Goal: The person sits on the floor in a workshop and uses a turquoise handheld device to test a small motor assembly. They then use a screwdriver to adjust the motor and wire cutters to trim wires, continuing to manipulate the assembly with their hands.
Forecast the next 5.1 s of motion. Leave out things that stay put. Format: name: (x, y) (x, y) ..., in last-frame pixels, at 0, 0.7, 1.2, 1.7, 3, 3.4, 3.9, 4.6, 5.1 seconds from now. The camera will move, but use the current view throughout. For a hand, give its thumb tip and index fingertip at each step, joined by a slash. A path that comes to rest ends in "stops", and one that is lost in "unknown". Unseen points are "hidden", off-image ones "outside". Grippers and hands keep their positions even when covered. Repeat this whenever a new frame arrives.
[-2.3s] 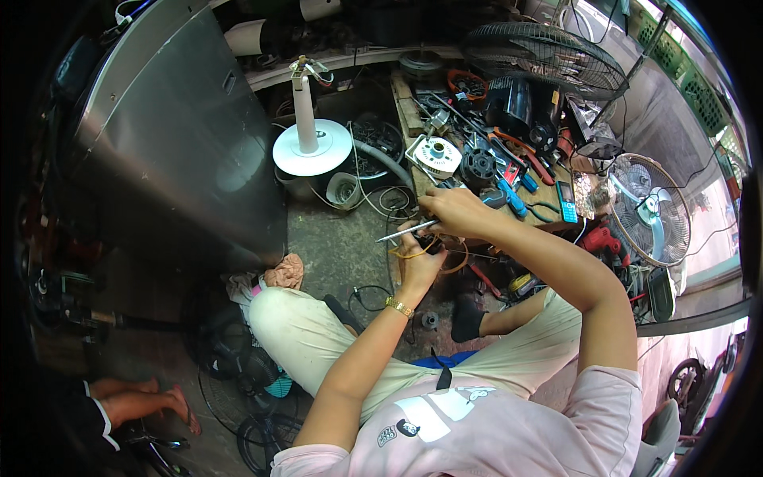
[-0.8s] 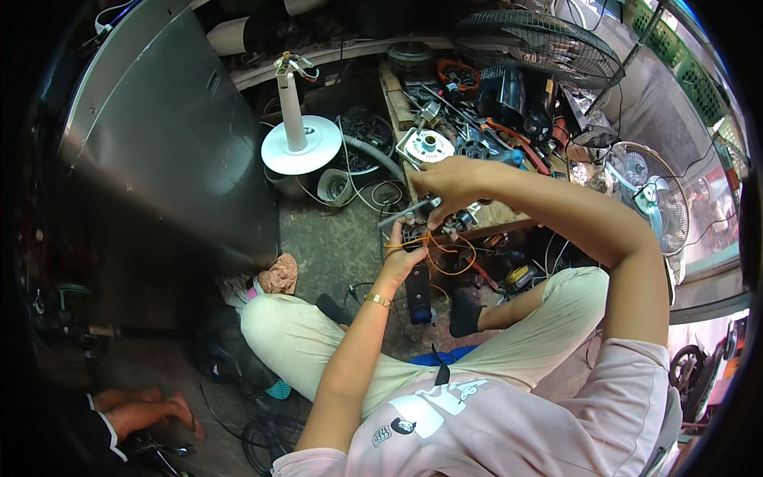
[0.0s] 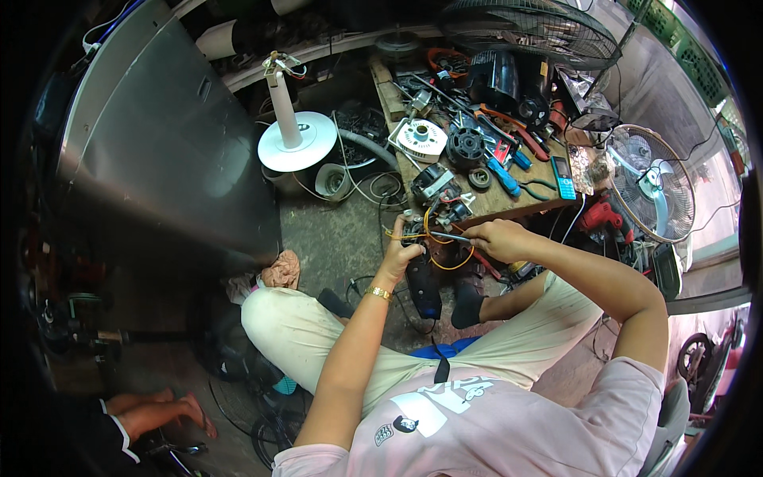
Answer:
long blue-handled screwdriver: (467, 241) (527, 223) (513, 217) (508, 217) (501, 240) (487, 250) (489, 247) (513, 145) (467, 192)
black fan neck housing with yellow wires: (418, 262) (420, 264) (423, 265) (423, 262) (422, 266) (420, 264) (420, 263) (418, 258) (416, 235)
left hand: (420, 247)/(416, 214) (420, 248)/(412, 210) (423, 247)/(414, 210) (422, 245)/(416, 211) (418, 243)/(416, 210) (416, 242)/(416, 211) (417, 242)/(417, 211) (428, 243)/(413, 213) (432, 231)/(405, 216)
right hand: (472, 243)/(462, 237) (473, 233)/(471, 227) (470, 225)/(466, 219) (458, 226)/(455, 216) (430, 235)/(434, 230) (426, 236)/(429, 227) (425, 235)/(431, 226) (514, 172)/(520, 163) (457, 202)/(463, 188)

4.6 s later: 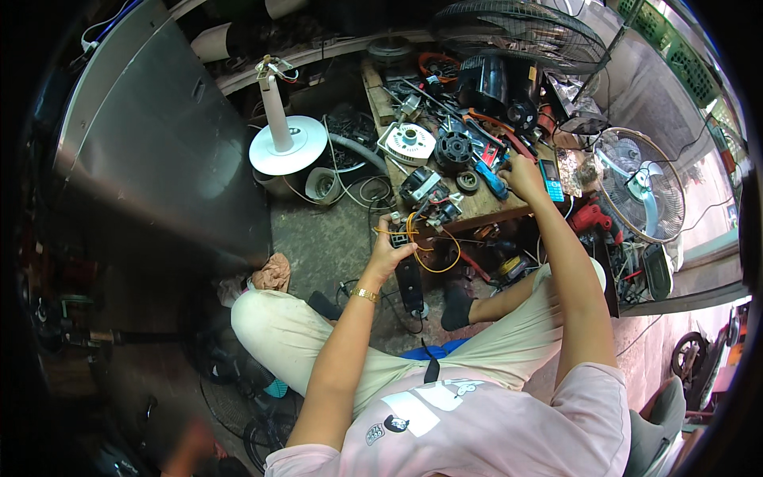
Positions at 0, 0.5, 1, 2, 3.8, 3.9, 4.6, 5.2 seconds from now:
long blue-handled screwdriver: (501, 149) (455, 194) (401, 207) (457, 117) (482, 156) stops
orange and blue pliers: (486, 119) (486, 119) (486, 119) (486, 119) (425, 229) (424, 228) (414, 229) (427, 229)
black fan neck housing with yellow wires: (407, 260) (405, 237) (411, 241) (410, 242) (411, 236) (411, 236) (412, 256) (411, 231)
left hand: (417, 245)/(402, 216) (420, 234)/(393, 219) (428, 240)/(400, 219) (428, 247)/(400, 224) (429, 238)/(408, 221) (429, 238)/(407, 221) (418, 224)/(401, 213) (431, 230)/(410, 214)
right hand: (502, 175)/(508, 166) (445, 205)/(450, 191) (404, 227)/(407, 211) (463, 118)/(469, 117) (468, 253)/(444, 223) (467, 254)/(445, 224) (440, 265)/(438, 236) (465, 255)/(449, 231)

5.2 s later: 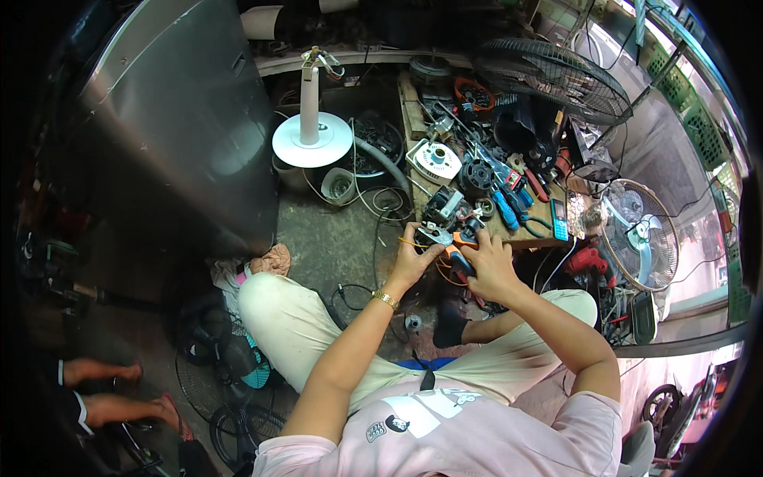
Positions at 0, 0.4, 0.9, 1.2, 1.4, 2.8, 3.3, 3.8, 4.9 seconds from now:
orange and blue pliers: (451, 243) (441, 243) (462, 247) (470, 252) (473, 253) (482, 233) (474, 227) (476, 238) (521, 236)
left hand: (446, 246)/(427, 228) (437, 239)/(424, 225) (445, 243)/(431, 226) (450, 248)/(440, 233) (450, 251)/(439, 236) (450, 245)/(442, 234) (452, 246)/(444, 233) (457, 248)/(447, 237) (443, 262)/(425, 236)
right hand: (473, 275)/(462, 251) (450, 277)/(447, 256) (482, 281)/(471, 252) (492, 288)/(481, 259) (497, 286)/(485, 257) (508, 235)/(506, 226) (503, 236)/(497, 224) (516, 250)/(490, 231) (554, 284)/(529, 239)

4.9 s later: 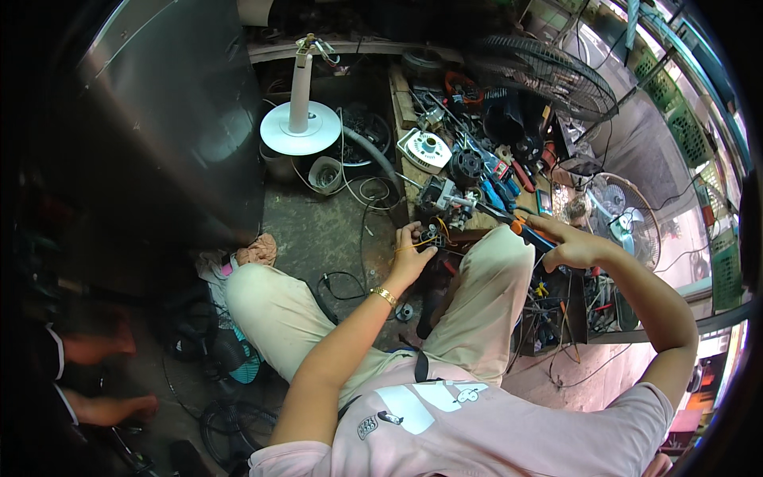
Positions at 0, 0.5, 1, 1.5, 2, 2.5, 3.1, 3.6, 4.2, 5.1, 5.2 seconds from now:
orange and blue pliers: (515, 223) (509, 247) (506, 259) (464, 226) (461, 222) (461, 223) (460, 232) (509, 214) (496, 210) (483, 232) (483, 233)
small white and metal shaft piece: (466, 203) (459, 228) (444, 238) (452, 254) (450, 253) (453, 250) (458, 263) (481, 249) (472, 245) (460, 264) (460, 264)
left hand: (435, 250)/(418, 225) (421, 245)/(410, 228) (424, 237)/(428, 227) (448, 251)/(451, 242) (444, 251)/(449, 247) (453, 253)/(457, 256) (454, 249)/(454, 274) (439, 276)/(431, 298) (467, 251)/(463, 246) (448, 263)/(450, 260) (454, 268)/(452, 260)
right hand: (547, 268)/(522, 227) (537, 287)/(514, 253) (535, 289)/(502, 275) (459, 260)/(463, 239) (454, 260)/(457, 235) (456, 258)/(456, 238) (460, 265)/(460, 239) (498, 242)/(500, 221) (487, 239)/(492, 221) (473, 259)/(482, 246) (473, 260)/(482, 247)

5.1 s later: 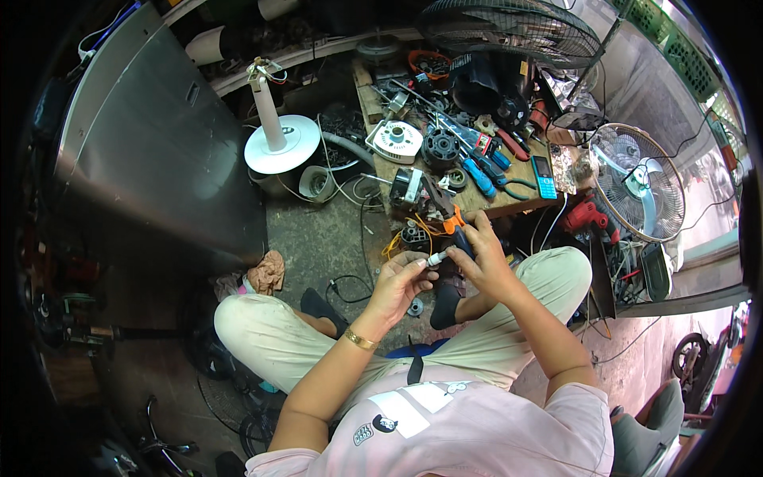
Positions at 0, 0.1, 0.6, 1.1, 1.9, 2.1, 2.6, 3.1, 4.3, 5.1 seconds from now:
orange and blue pliers: (453, 221) (453, 221) (451, 222) (442, 229) (348, 168) (365, 144) (462, 123) (469, 129) hidden hidden
turquoise keypad phone: (544, 178) (544, 178) (544, 178) (544, 178) (544, 178) (544, 178) (544, 178) (545, 179) (496, 130) (457, 120)
small white and metal shaft piece: (435, 259) (436, 258) (435, 260) (431, 268) (365, 277) (328, 277) (407, 234) hidden hidden hidden
left hand: (421, 259)/(427, 256) (429, 264)/(429, 255) (430, 266)/(428, 258) (415, 261)/(426, 259) (360, 264)/(367, 275) (325, 267)/(332, 271) (410, 242)/(417, 239) (505, 167)/(511, 167) (237, 186)/(236, 194) (231, 191)/(229, 190)
right hand: (448, 252)/(458, 236) (448, 253)/(458, 236) (447, 253)/(457, 238) (442, 261)/(448, 242) (348, 199)/(358, 173) (373, 176)/(375, 154) (465, 134)/(465, 122) (536, 183)/(553, 173) (501, 149)/(500, 114) (469, 138)/(467, 112)

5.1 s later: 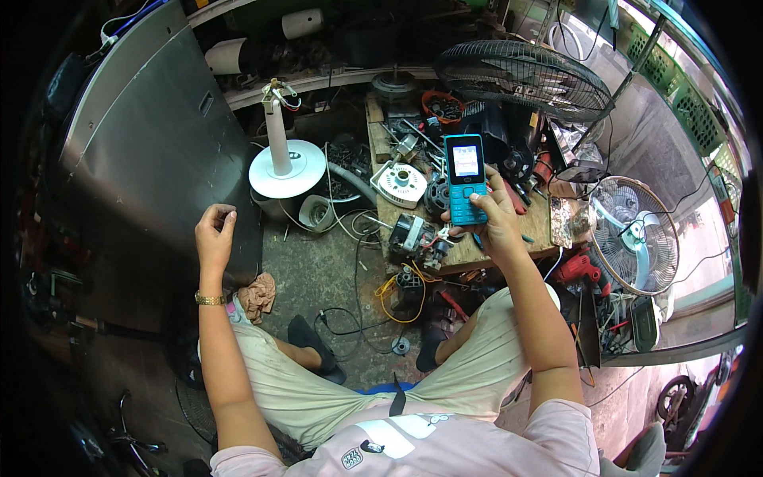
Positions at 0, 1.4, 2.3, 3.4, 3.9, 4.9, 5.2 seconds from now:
turquoise keypad phone: (466, 179) (462, 187) (459, 189) (460, 190) (462, 190) (453, 209) (314, 416)
left hand: (233, 213)/(231, 211) (238, 213)/(236, 211) (239, 214)/(237, 211) (239, 214)/(237, 211) (240, 214)/(238, 211) (249, 216)/(247, 212) (273, 226)/(269, 221)
right hand: (474, 193)/(475, 165) (456, 204)/(466, 172) (462, 197)/(464, 170) (452, 207)/(465, 172) (452, 206)/(463, 174) (456, 220)/(449, 194) (365, 399)/(315, 363)

